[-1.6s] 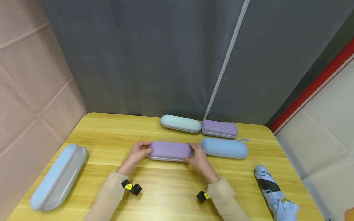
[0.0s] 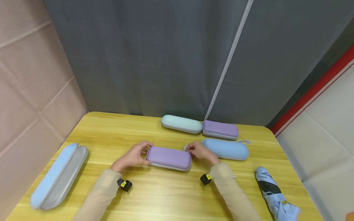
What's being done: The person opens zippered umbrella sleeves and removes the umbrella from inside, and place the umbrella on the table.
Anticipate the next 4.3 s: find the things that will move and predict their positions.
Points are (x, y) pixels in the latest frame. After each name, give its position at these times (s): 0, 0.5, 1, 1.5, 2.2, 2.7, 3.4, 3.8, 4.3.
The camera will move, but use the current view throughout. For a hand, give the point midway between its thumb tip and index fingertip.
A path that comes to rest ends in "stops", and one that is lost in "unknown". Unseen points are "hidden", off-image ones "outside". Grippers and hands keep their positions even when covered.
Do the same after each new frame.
left hand: (151, 156) (152, 156) (151, 156) (151, 158) (151, 159) (152, 159) (153, 160) (154, 165) (157, 170)
right hand: (188, 153) (188, 154) (187, 155) (191, 156) (193, 161) (193, 160) (193, 163) (191, 165) (186, 166)

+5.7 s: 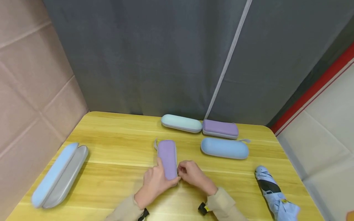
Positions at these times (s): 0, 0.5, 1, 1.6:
left hand: (169, 171) (162, 145) (165, 146) (160, 150)

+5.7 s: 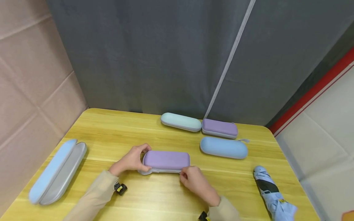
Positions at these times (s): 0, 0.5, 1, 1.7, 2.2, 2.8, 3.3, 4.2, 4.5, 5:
left hand: (151, 162) (151, 162) (151, 161) (151, 161) (152, 153) (161, 146) (172, 148) (163, 149) (160, 150) (160, 150)
right hand: (181, 178) (170, 178) (162, 178) (180, 158) (183, 169) (177, 182) (176, 178) (177, 161) (172, 153) (169, 153)

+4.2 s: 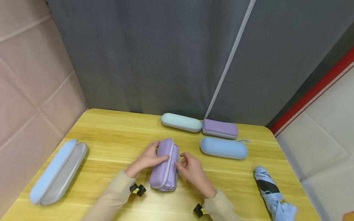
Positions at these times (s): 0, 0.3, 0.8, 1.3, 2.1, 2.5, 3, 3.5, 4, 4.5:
purple zippered umbrella case: (164, 165) (163, 164) (162, 165) (161, 165) (160, 165) (158, 163) (154, 164) (131, 162) (110, 163) (98, 164)
purple folded umbrella: (173, 168) (173, 168) (170, 167) (171, 167) (170, 166) (170, 164) (184, 165) (204, 173) (230, 184) (248, 192)
left hand: (163, 149) (160, 150) (161, 150) (160, 150) (158, 150) (155, 150) (145, 150) (120, 149) (99, 150) (89, 151)
right hand: (177, 161) (172, 153) (169, 153) (168, 152) (165, 152) (168, 151) (184, 151) (204, 161) (234, 171) (250, 179)

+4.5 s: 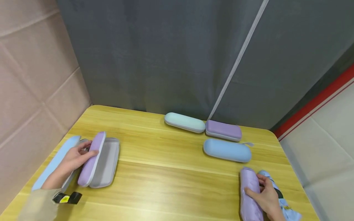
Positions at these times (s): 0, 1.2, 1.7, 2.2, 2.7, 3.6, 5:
purple zippered umbrella case: (100, 161) (91, 164) stops
purple folded umbrella: (251, 196) (263, 201) stops
blue zippered umbrella case with strap: (227, 150) (227, 150) (227, 150) (227, 150) (227, 150) (227, 149) (193, 153)
blue and black folded umbrella: (279, 197) (288, 199) stops
left hand: (92, 148) (94, 153) (125, 146) (175, 139) (198, 140) (207, 143) (170, 146)
right hand: (253, 183) (262, 189) (256, 179) (251, 160) (249, 157) (248, 155) (214, 157)

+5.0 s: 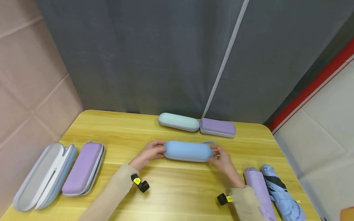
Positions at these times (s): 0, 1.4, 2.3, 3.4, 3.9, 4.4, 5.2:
blue zippered umbrella case with strap: (188, 152) (178, 154) stops
left hand: (166, 147) (161, 153) (162, 153) (162, 153) (161, 154) (161, 154) (161, 162)
right hand: (210, 155) (197, 148) (199, 150) (199, 147) (206, 153) (205, 157) (195, 160)

